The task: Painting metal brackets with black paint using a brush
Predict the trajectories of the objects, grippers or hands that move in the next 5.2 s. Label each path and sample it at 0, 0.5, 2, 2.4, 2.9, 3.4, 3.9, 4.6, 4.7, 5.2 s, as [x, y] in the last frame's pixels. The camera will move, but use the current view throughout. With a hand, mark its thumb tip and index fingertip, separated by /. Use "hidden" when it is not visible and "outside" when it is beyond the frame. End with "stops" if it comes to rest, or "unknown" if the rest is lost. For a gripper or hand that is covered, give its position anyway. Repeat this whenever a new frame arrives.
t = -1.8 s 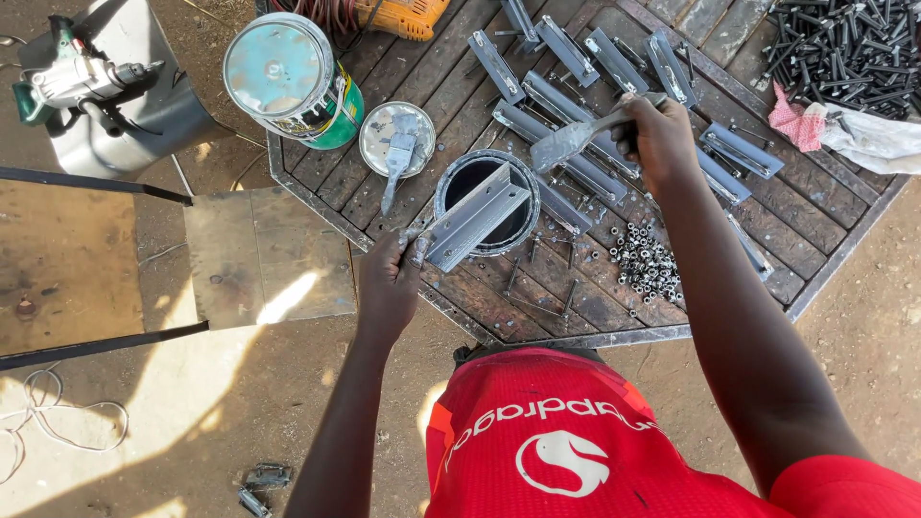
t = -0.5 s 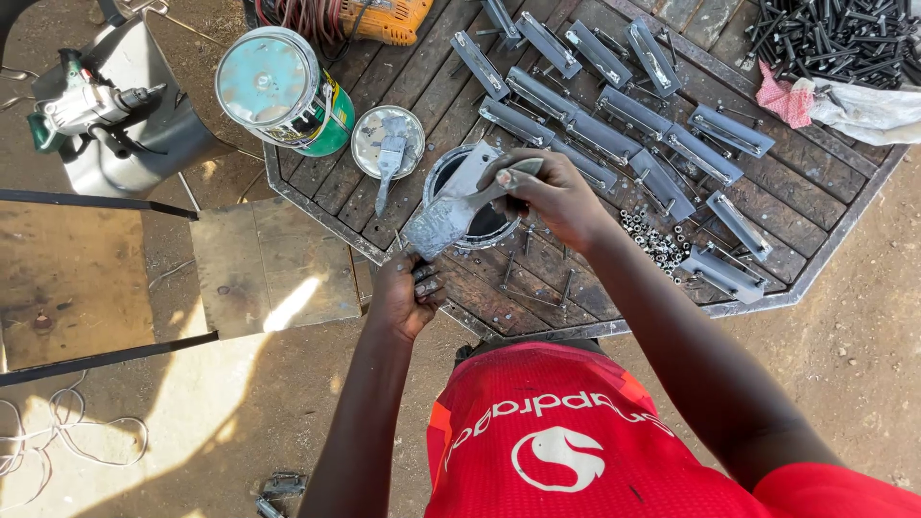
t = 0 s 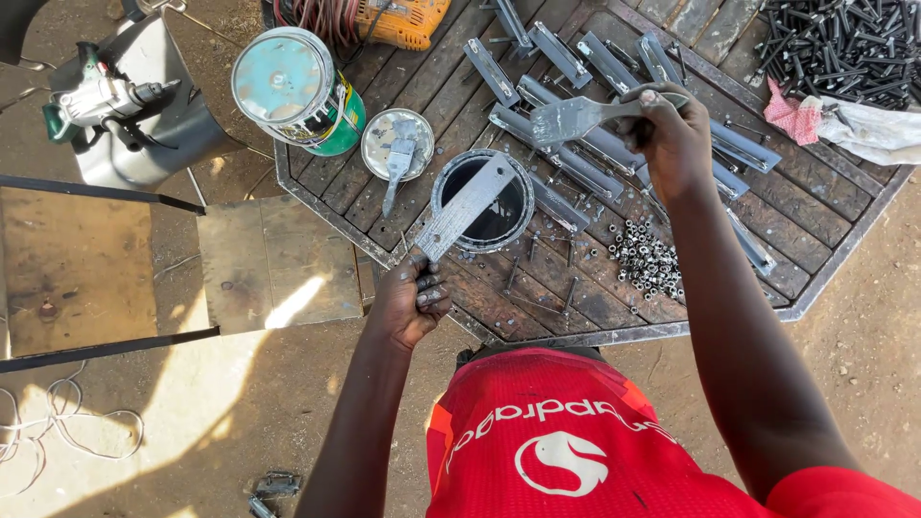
wide paint-covered brush: [597, 114] [568, 136] [559, 134] [592, 115] [607, 86] [521, 168] [507, 182] [479, 194] stops
grey metal angle bracket: [466, 209] [461, 193] [471, 141] [464, 168] [474, 190] [433, 202] [445, 215] [451, 232] [461, 236] [449, 240]
left hand: [432, 263]/[426, 272] [445, 256]/[440, 263] [465, 210]/[459, 219] [455, 230]/[449, 244] [453, 250]/[448, 265] [424, 252]/[422, 266] [435, 262]/[435, 275] [453, 254]/[466, 257] [457, 259]/[470, 263] [453, 250]/[444, 247]
right hand: [643, 104]/[631, 103] [604, 124]/[596, 131] [578, 140]/[569, 128] [620, 82]/[607, 91] [628, 86]/[625, 85] [535, 204]/[524, 194] [531, 221]/[527, 212] [465, 253]/[480, 261] [471, 244]/[491, 255] [454, 243]/[477, 243]

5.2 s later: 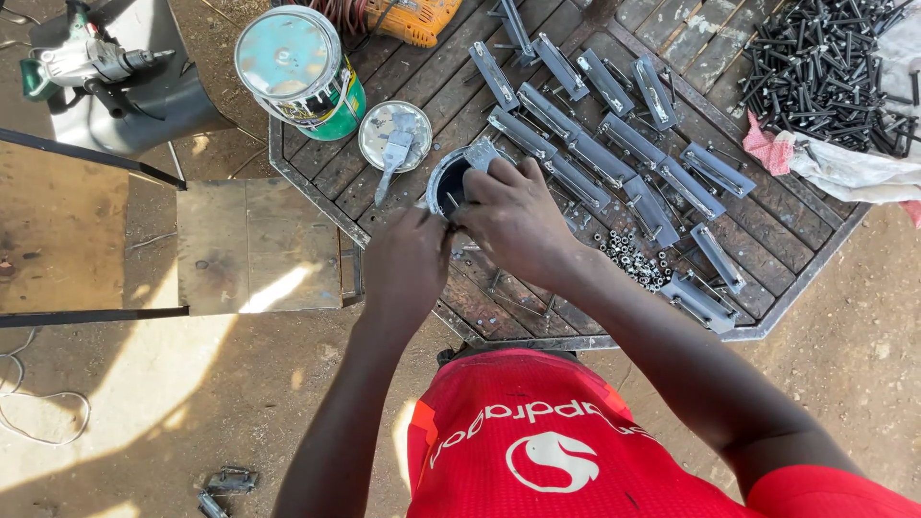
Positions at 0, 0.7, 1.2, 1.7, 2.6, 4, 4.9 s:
wide paint-covered brush: [485, 157] [485, 157] [498, 182] [457, 219] [448, 218] [508, 180] [508, 180]
grey metal angle bracket: [449, 224] [420, 253] [423, 278] [427, 257] [386, 242] [422, 240] [499, 293]
two-pronged nail stand: [538, 247] [538, 247] [538, 247] [538, 247] [538, 247] [538, 247] [571, 255]
left hand: [451, 236]/[442, 232] [361, 265]/[366, 264] [372, 293]/[375, 289] [383, 282]/[386, 279] [354, 265]/[359, 265] [371, 252]/[375, 256] [444, 306]/[448, 303]
right hand: [456, 226]/[478, 228] [547, 247]/[554, 241] [530, 182]/[537, 183] [507, 175]/[500, 162] [495, 198]/[492, 193] [549, 251]/[543, 238] [576, 267]/[573, 254]

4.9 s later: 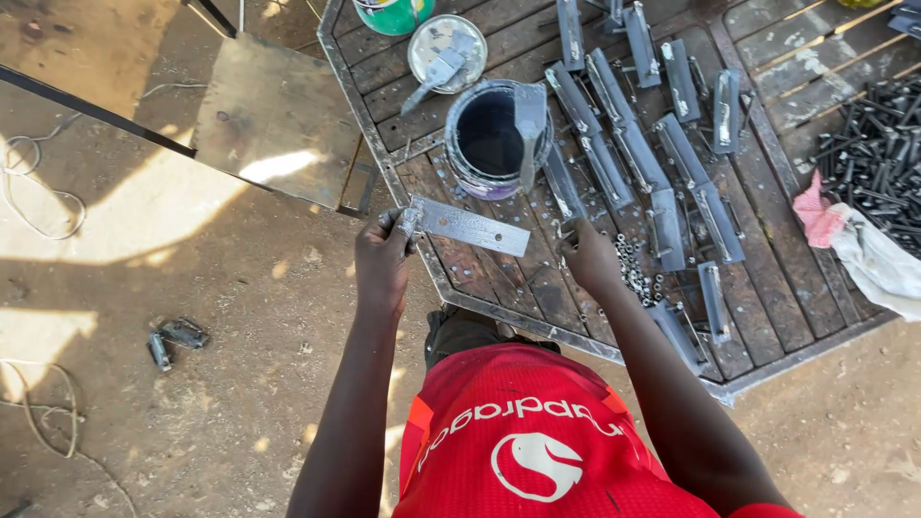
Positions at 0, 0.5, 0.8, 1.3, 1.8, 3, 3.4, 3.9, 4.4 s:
grey metal angle bracket: [468, 227] [522, 228] [541, 226] [545, 219] [549, 222] [557, 230] [557, 234] [546, 199] [537, 213]
two-pronged nail stand: [563, 235] [618, 236] [594, 239] [584, 232] [581, 237] [574, 248] [564, 239] [554, 200] [541, 200]
left hand: [409, 217]/[415, 215] [481, 207]/[486, 208] [504, 195]/[515, 196] [503, 185]/[513, 190] [508, 188]/[518, 192] [518, 194]/[528, 199] [520, 202]/[524, 203] [500, 192]/[501, 197] [471, 198]/[476, 204]
right hand: [562, 246]/[566, 234] [629, 245]/[617, 231] [608, 240]/[597, 230] [603, 233]/[593, 222] [596, 238]/[585, 228] [587, 241]/[586, 233] [591, 239]/[602, 227] [572, 257]/[568, 237] [570, 226]/[560, 241]

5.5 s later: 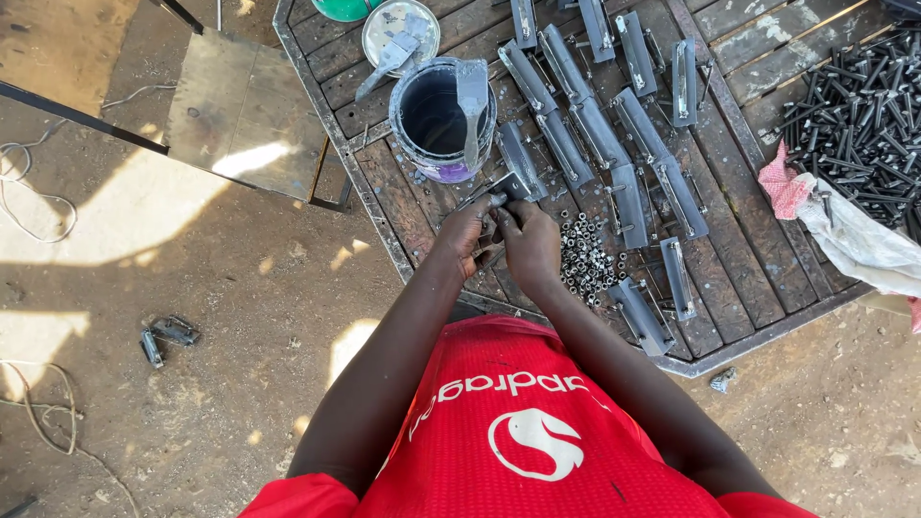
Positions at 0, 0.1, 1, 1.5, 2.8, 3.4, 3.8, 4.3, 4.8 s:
wide paint-covered brush: [472, 107] [472, 107] [468, 107] [454, 76] [477, 103] [478, 106] [477, 101] [508, 94] [472, 100]
grey metal angle bracket: [501, 190] [502, 190] [418, 216] [365, 171] [356, 131] [359, 126] [359, 121] [361, 142] [401, 89]
two-pronged nail stand: [489, 190] [490, 190] [421, 208] [371, 161] [365, 127] [370, 125] [369, 119] [372, 112] [374, 105]
left hand: [504, 201]/[496, 218] [502, 201]/[496, 221] [395, 245]/[390, 186] [346, 199]/[345, 133] [326, 146]/[355, 112] [331, 138]/[366, 107] [334, 134]/[375, 103] [327, 153]/[361, 122] [371, 108]/[384, 107]
right hand: [504, 208]/[496, 215] [501, 210]/[495, 216] [482, 130]/[474, 131] [444, 67]/[451, 61] [495, 84]/[497, 85] [504, 89]/[506, 85] [502, 87]/[506, 78] [520, 69]/[522, 75] [492, 74]/[494, 83]

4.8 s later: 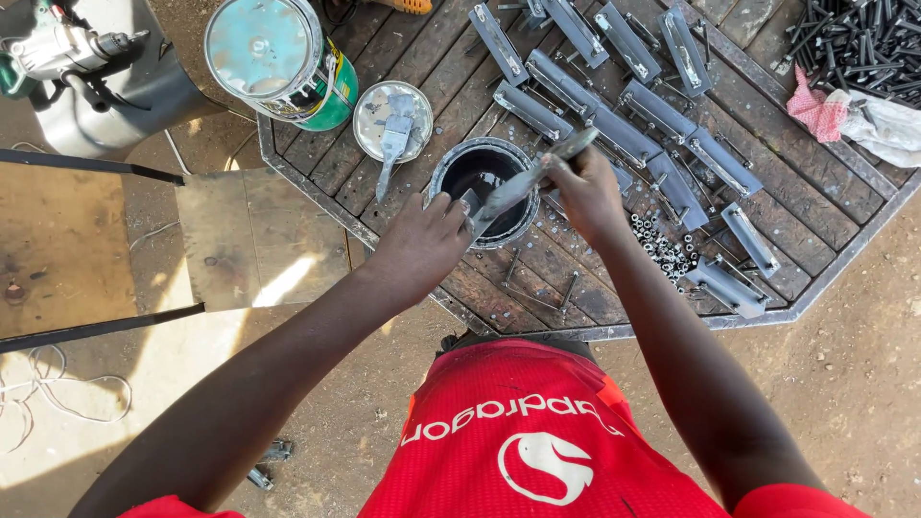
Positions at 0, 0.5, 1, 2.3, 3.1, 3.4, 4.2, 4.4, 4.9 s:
wide paint-covered brush: [525, 180] [493, 177] [475, 185] [515, 186] [556, 145] [559, 157] [545, 168] [520, 187] [527, 178]
grey metal angle bracket: [469, 210] [452, 234] [432, 240] [476, 228] [466, 232] [478, 216] [433, 261] [424, 256] [429, 226]
two-pronged nail stand: [449, 235] [446, 226] [425, 232] hidden [471, 213] [472, 212] [448, 256] [445, 247] [443, 216]
left hand: [448, 240]/[460, 234] [426, 267]/[435, 253] [406, 267]/[416, 254] [468, 245]/[472, 239] [429, 246]/[464, 220] [447, 240]/[460, 231] [430, 282]/[446, 235] [417, 266]/[441, 219] [409, 239]/[437, 207]
right hand: [550, 159]/[549, 162] [494, 187]/[491, 172] [475, 195]/[475, 180] [526, 167]/[522, 173] [577, 136]/[571, 129] [576, 128]/[571, 133] [585, 156]/[565, 148] [556, 170]/[542, 160] [567, 169]/[557, 153]

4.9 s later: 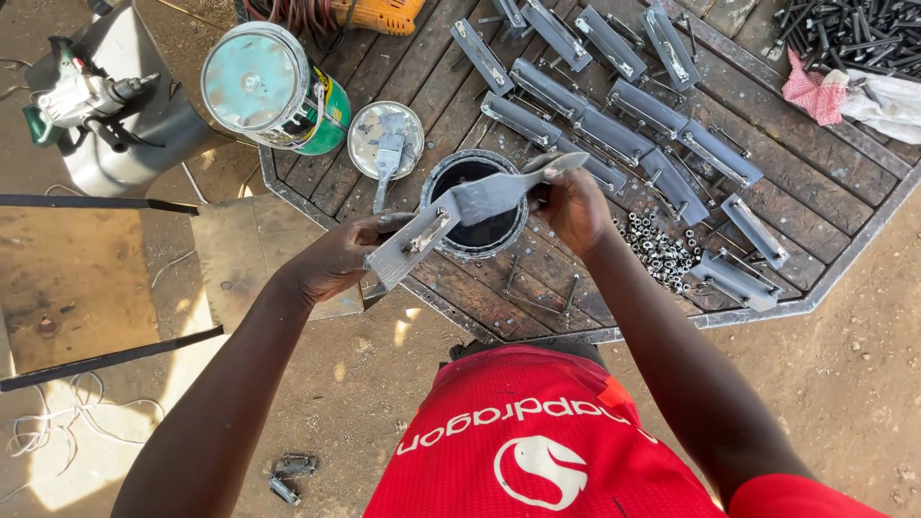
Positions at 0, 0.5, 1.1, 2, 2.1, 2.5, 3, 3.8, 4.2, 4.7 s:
wide paint-covered brush: [509, 187] [528, 195] [459, 165] [486, 189] [485, 188] [495, 198] [488, 184] stops
grey metal angle bracket: [413, 242] [381, 206] [402, 204] [380, 225] [378, 230] [372, 249] [375, 259] [419, 293] [485, 297] [543, 285]
two-pronged nail stand: [426, 232] [383, 225] [400, 240] [384, 259] [383, 267] [376, 284] [382, 294] [424, 325] [488, 332] [545, 326]
two-pronged nail stand: [538, 301] [538, 301] [538, 301] [538, 301] [538, 301] [538, 301] [538, 301] [527, 300] [582, 294] [615, 287]
left hand: [391, 257]/[422, 223] [371, 189]/[391, 228] [380, 207]/[415, 237] [349, 232]/[393, 256] [348, 238]/[395, 264] [353, 254]/[388, 279] [357, 260]/[386, 284] [393, 301]/[432, 315] [463, 295]/[493, 318] [523, 280]/[555, 308]
right hand: [549, 175]/[539, 161] [558, 191]/[553, 178] [504, 167]/[495, 162] [492, 227]/[484, 216] [489, 223]/[481, 213] [507, 233]/[498, 228] [514, 215]/[493, 212] [538, 306]/[534, 302] [589, 294]/[577, 293] [624, 290]/[614, 288]

